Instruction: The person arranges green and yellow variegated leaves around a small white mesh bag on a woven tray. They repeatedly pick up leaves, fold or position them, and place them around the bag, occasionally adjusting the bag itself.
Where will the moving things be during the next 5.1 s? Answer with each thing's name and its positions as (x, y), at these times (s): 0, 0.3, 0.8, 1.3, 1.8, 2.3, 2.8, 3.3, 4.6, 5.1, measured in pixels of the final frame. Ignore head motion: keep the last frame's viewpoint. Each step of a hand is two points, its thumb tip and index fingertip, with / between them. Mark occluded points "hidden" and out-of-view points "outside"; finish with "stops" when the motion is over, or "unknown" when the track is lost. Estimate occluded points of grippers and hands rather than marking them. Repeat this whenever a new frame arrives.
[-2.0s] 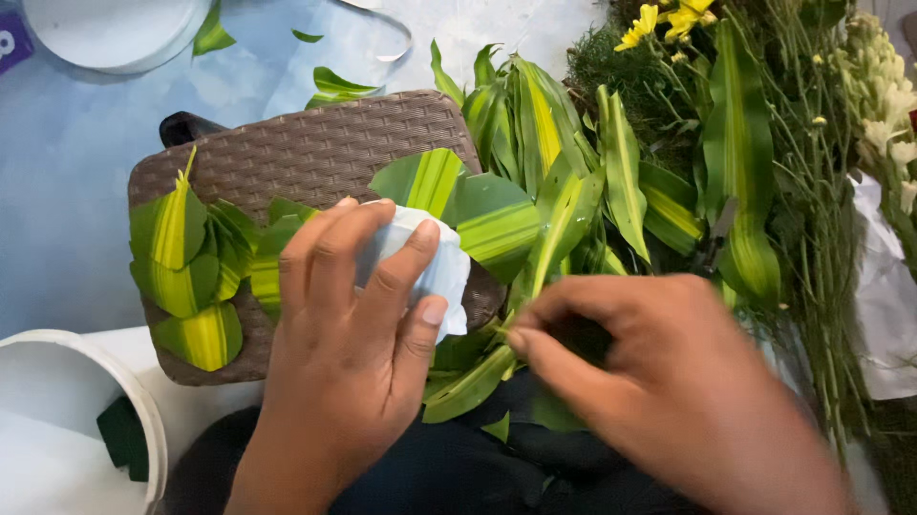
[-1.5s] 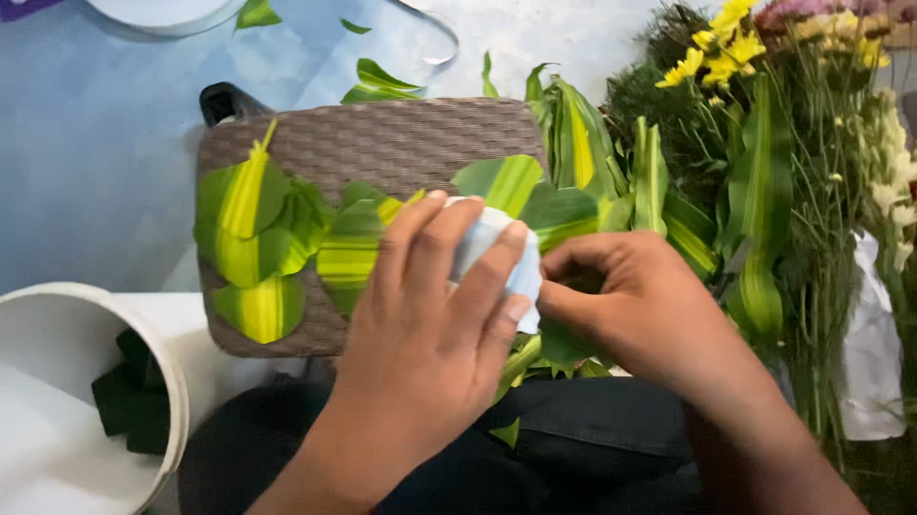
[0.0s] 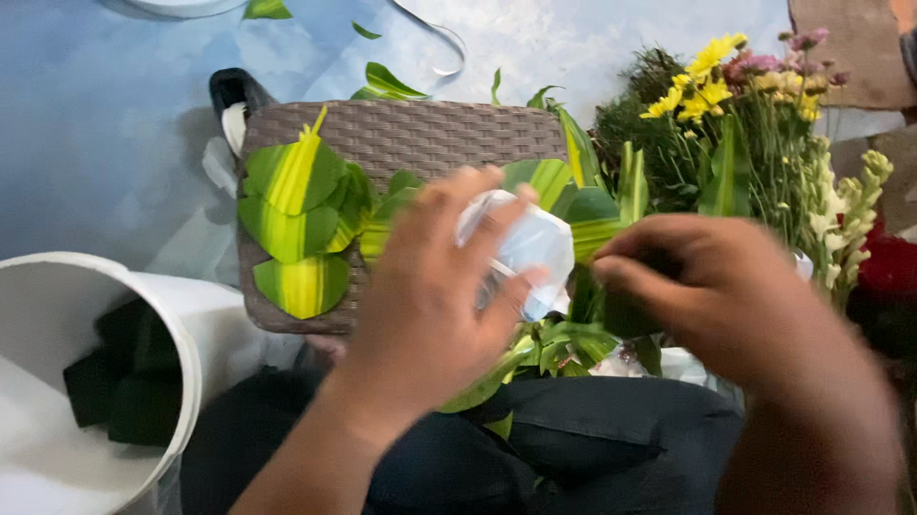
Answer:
white plastic-wrapped foam block: (516, 255) (508, 255) (508, 255) (508, 255) (537, 256) (540, 255) (535, 256) (529, 257) (516, 253) (516, 253)
trimmed green and yellow leaf: (630, 298) (596, 73) hidden hidden hidden hidden hidden hidden hidden hidden
trimmed green and yellow leaf: (301, 172) (284, 172) (265, 154) (659, 146) (626, 280) (612, 278) (598, 277) (583, 276) (593, 269) (593, 269)
trimmed green and yellow leaf: hidden hidden hidden hidden (413, 140) (413, 140) (413, 140) (413, 140) (445, 130) (653, 345)
left hand: (537, 269)/(526, 194) (312, 170)/(267, 131) (251, 153)/(229, 161) (390, 192)/(371, 155) (566, 253)/(579, 211) (569, 251)/(583, 217) (567, 255)/(578, 216) (561, 252)/(582, 218) (433, 123)/(405, 118) (539, 293)/(569, 239)
right hand: (599, 272)/(590, 277) (592, 57)/(561, 41) (397, 93)/(421, 42) (651, 161)/(683, 107) (601, 280)/(596, 278) (581, 274)/(576, 276) (568, 264)/(572, 280) (558, 264)/(560, 286) (633, 205)/(652, 185) (628, 353)/(627, 354)

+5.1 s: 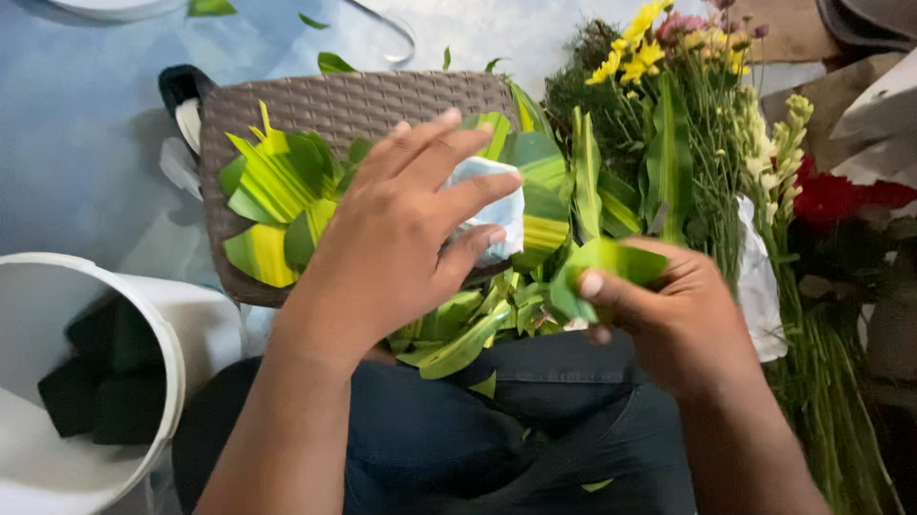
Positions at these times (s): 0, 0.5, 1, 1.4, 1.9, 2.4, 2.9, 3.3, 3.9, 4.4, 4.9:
white plastic-wrapped foam block: (477, 209) (486, 213) (493, 211) (484, 216) (455, 218) (455, 218) (455, 218) (472, 213) (485, 215) stops
trimmed green and yellow leaf: (602, 275) (554, 278) (541, 269) (537, 273) (557, 231) stops
trimmed green and yellow leaf: (275, 180) (275, 180) (275, 180) (275, 180) (253, 168) (249, 146) (518, 269) (606, 283) (533, 312) (531, 316) (520, 315)
left hand: (492, 233)/(512, 179) (501, 229)/(489, 191) (501, 222)/(495, 186) (487, 226)/(476, 151) (277, 185)/(223, 147) (240, 143)/(229, 133) (487, 278)/(468, 268) (488, 256)/(494, 198) (513, 243)/(472, 206) (512, 241)/(475, 198) (515, 241)/(476, 196)
right hand: (580, 282)/(580, 286) (530, 269)/(559, 300) (516, 265)/(545, 295) (553, 261)/(537, 272) (680, 265)/(650, 263) (667, 269)/(642, 265) (505, 340)/(503, 246) (600, 297)/(625, 258) (516, 288)/(505, 299) (512, 285)/(503, 299) (496, 273)/(531, 306)

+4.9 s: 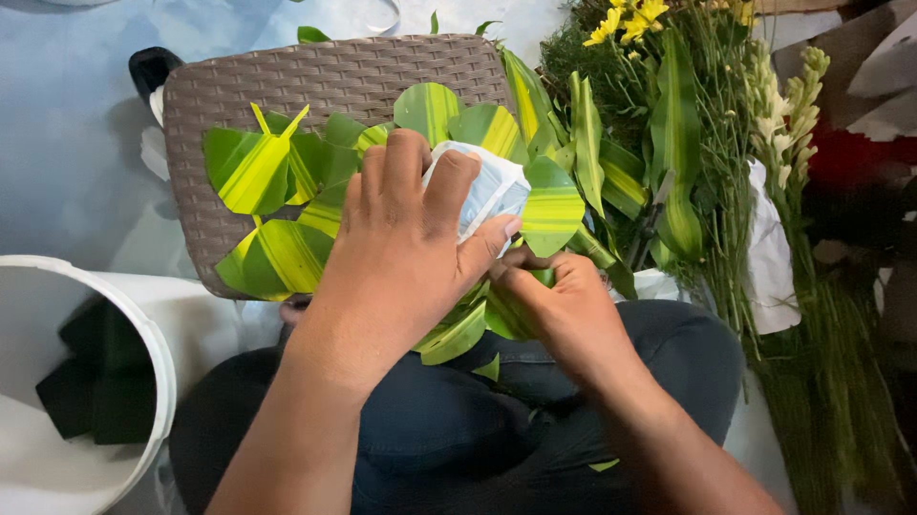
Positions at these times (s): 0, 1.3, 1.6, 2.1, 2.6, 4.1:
trimmed green and yellow leaf: (516, 303) (522, 395) (509, 359) (528, 329) (529, 324) (594, 376)
small black-handled knife: (651, 215) (651, 215) (651, 215) (642, 211) (670, 239) (617, 306)
left hand: (506, 226)/(460, 179) (528, 353)/(532, 352) (530, 340)/(532, 355) (543, 314)/(577, 271) (545, 308)/(511, 257) (597, 363)/(546, 300)
right hand: (488, 261)/(526, 294) (526, 366)/(526, 356) (557, 397)/(535, 346) (616, 242)/(644, 256) (611, 238)/(655, 200) (572, 291)/(581, 279)

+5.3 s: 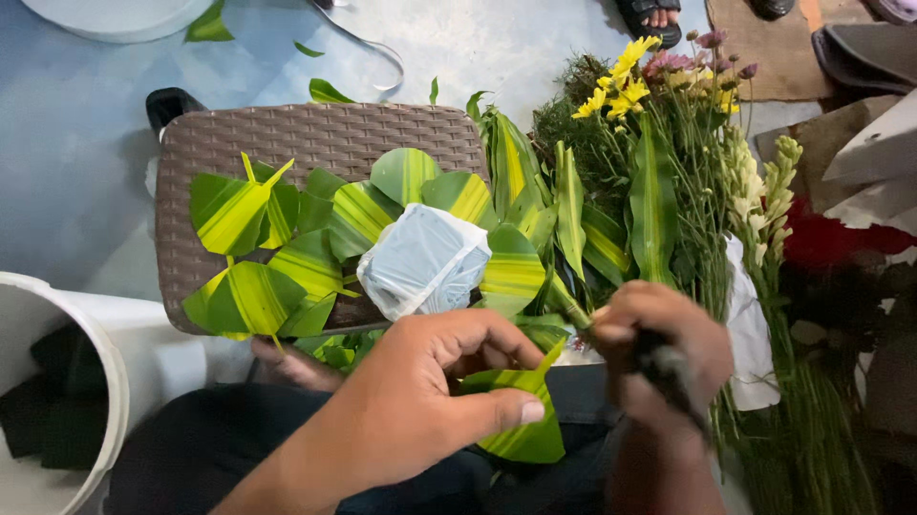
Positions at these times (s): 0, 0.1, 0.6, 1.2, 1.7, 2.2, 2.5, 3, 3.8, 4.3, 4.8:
trimmed green and yellow leaf: (519, 415) (515, 404) (521, 363) (472, 348) (506, 390) (546, 436) (549, 445) (562, 459) (597, 483) (564, 428) (520, 504)
small black-handled knife: (666, 372) (707, 355) (722, 272) (681, 338) (699, 401) (620, 389) (595, 405) (599, 398) (627, 353) (698, 235) hidden
left hand: (538, 407)/(540, 371) (534, 397)/(532, 359) (541, 397)/(534, 429) (528, 371)/(522, 394) (542, 399)/(572, 375) (558, 428)/(549, 379) (560, 437)/(529, 378) (570, 450)/(542, 395) (605, 490)/(549, 435) (568, 420)/(591, 359) (505, 493)/outside
right hand: (597, 322)/(602, 329) (631, 305)/(631, 308) (661, 273)/(697, 256) (643, 378)/(596, 329) (582, 380)/(581, 384) (572, 388)/(568, 354) (550, 390)/(542, 357) (566, 392)/(549, 347) (598, 333)/(606, 307) (679, 242)/(701, 236) (540, 360)/(501, 376)

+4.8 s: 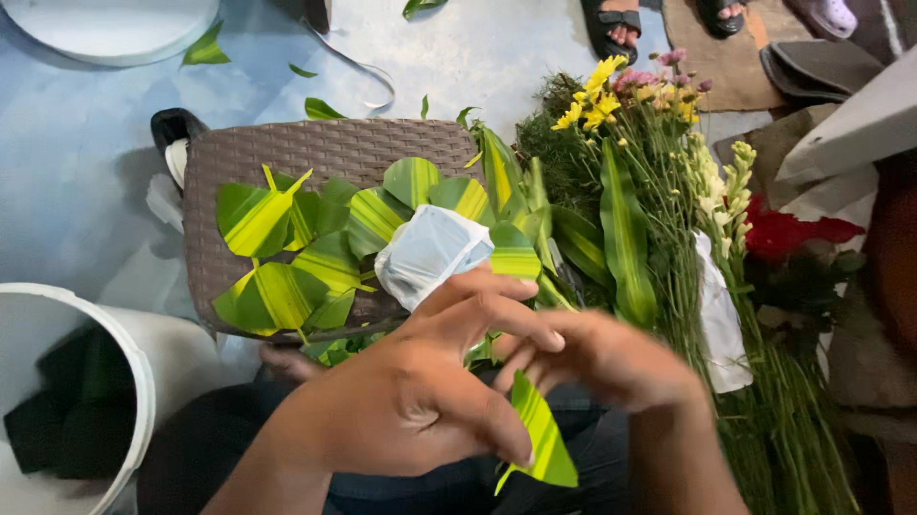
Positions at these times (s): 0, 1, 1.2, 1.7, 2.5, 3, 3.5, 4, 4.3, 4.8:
white plastic-wrapped foam block: (433, 255) (444, 261) stops
trimmed green and yellow leaf: (539, 435) (512, 338) (501, 340) (500, 341) (501, 326) (498, 323) (556, 316) (514, 337) (507, 340) (500, 331)
left hand: (526, 428)/(521, 465) (466, 266)/(469, 232) (468, 264)/(472, 232) stops
right hand: (540, 338)/(504, 357) (503, 340)/(515, 339) (485, 330)/(488, 330) (482, 311)/(483, 324) (478, 337)/(515, 344) (482, 314)/(495, 332) (525, 311)/(528, 308) (486, 305)/(499, 325) (480, 310)/(497, 331) (474, 301)/(497, 319)

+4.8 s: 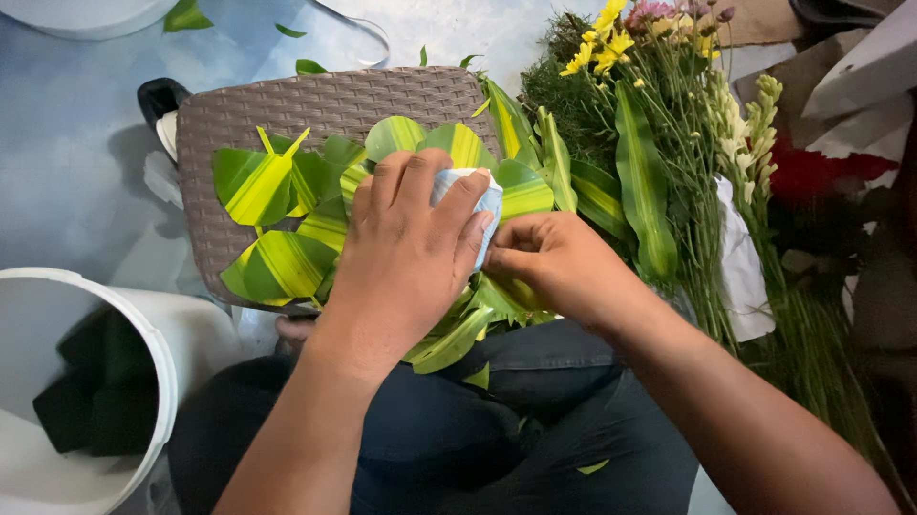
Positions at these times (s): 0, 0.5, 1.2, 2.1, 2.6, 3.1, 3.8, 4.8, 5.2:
white plastic-wrapped foam block: (457, 215) (457, 215) (375, 261) (375, 261) (375, 261) (375, 261) (375, 261) (453, 237) (459, 238)
trimmed green and yellow leaf: hidden hidden hidden (377, 199) (437, 202) (564, 327) (488, 195) (437, 173) (437, 173)
trimmed green and yellow leaf: (254, 186) (254, 186) (254, 186) (321, 186) (257, 190) (228, 175) (199, 161) (542, 323) (531, 309)
left hand: (482, 220)/(478, 180) (482, 219)/(479, 183) (197, 183)/(197, 160) (336, 190)/(312, 160) (255, 180)/(237, 168) (318, 194)/(305, 122) (198, 163)/(150, 150) (483, 236)/(442, 204) (487, 239)/(442, 209)
right hand: (483, 261)/(509, 278) (482, 262)/(501, 276) (628, 271)/(615, 280) (558, 310)/(552, 295) (433, 232)/(437, 197) (551, 332)/(553, 339) (460, 196)/(535, 103) (521, 312)/(532, 330) (510, 299)/(525, 314)

